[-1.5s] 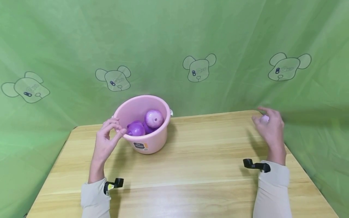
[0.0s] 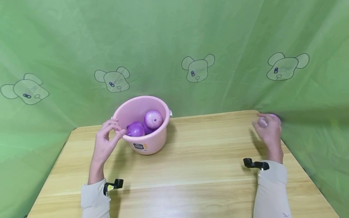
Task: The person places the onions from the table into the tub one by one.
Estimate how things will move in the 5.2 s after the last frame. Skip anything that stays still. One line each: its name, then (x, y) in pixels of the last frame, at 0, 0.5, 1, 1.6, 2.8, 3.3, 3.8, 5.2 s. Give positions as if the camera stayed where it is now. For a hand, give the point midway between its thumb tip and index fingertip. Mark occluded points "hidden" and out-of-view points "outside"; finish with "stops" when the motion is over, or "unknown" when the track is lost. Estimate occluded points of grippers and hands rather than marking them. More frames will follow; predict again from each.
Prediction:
purple onion: (270, 122) (270, 122) (270, 122) (268, 122) hidden hidden (268, 114) (267, 103)
right hand: (263, 118) (262, 119) (267, 118) (271, 119) unknown

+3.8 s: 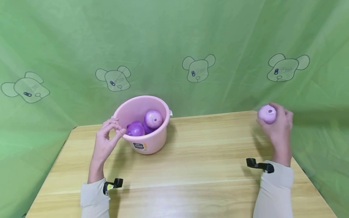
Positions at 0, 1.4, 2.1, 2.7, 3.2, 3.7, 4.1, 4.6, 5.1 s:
purple onion: (268, 114) (268, 103) (259, 102) (248, 102) (242, 102) (232, 103) (226, 104) (215, 104) (200, 102)
right hand: (273, 112) (272, 101) (262, 101) (252, 101) (245, 102) (235, 103) (228, 104) (218, 105) (206, 103)

